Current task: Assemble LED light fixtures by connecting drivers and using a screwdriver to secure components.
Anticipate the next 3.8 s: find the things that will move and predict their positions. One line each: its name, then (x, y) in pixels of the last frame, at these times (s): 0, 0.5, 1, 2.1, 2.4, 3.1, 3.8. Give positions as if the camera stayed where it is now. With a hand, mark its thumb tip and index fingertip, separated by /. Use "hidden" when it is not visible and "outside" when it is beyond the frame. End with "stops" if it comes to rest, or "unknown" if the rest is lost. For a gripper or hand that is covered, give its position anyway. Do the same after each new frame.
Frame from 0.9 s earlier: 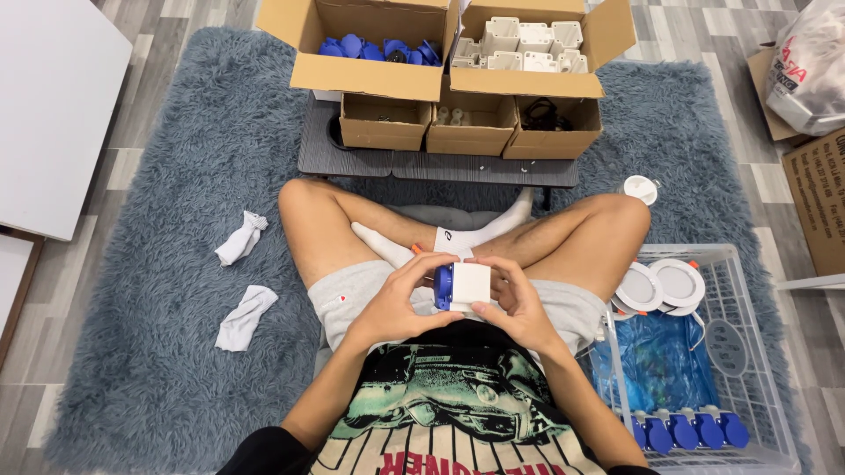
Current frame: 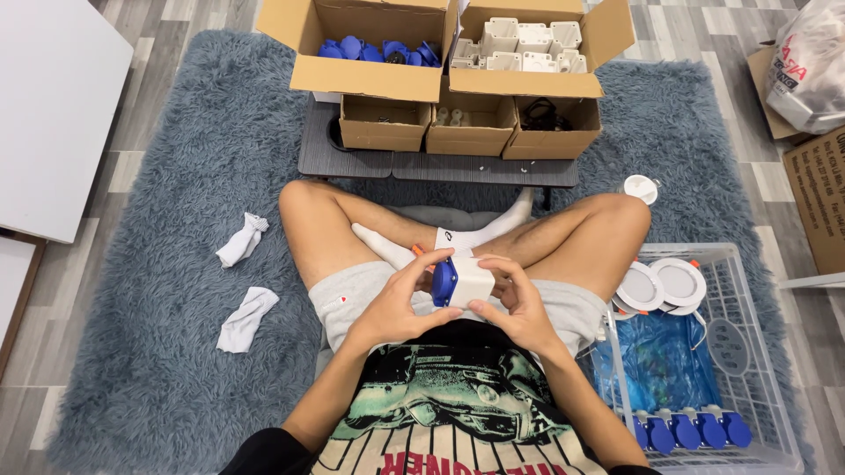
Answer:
white socket box with blue cap: (462, 282) (465, 291) (481, 293) (625, 284) (727, 295) (717, 382) (701, 392)
left hand: (457, 315)/(451, 252) (458, 312)/(454, 258) (464, 313)/(470, 267) (414, 469)/(431, 466) (418, 467)/(418, 458) (461, 377)/(460, 376) (443, 247)/(453, 238)
right hand: (470, 306)/(478, 265) (462, 325)/(472, 269) (465, 320)/(493, 273) (614, 305)/(639, 266) (703, 311)/(749, 283) (707, 383)/(728, 369) (700, 391)/(715, 389)

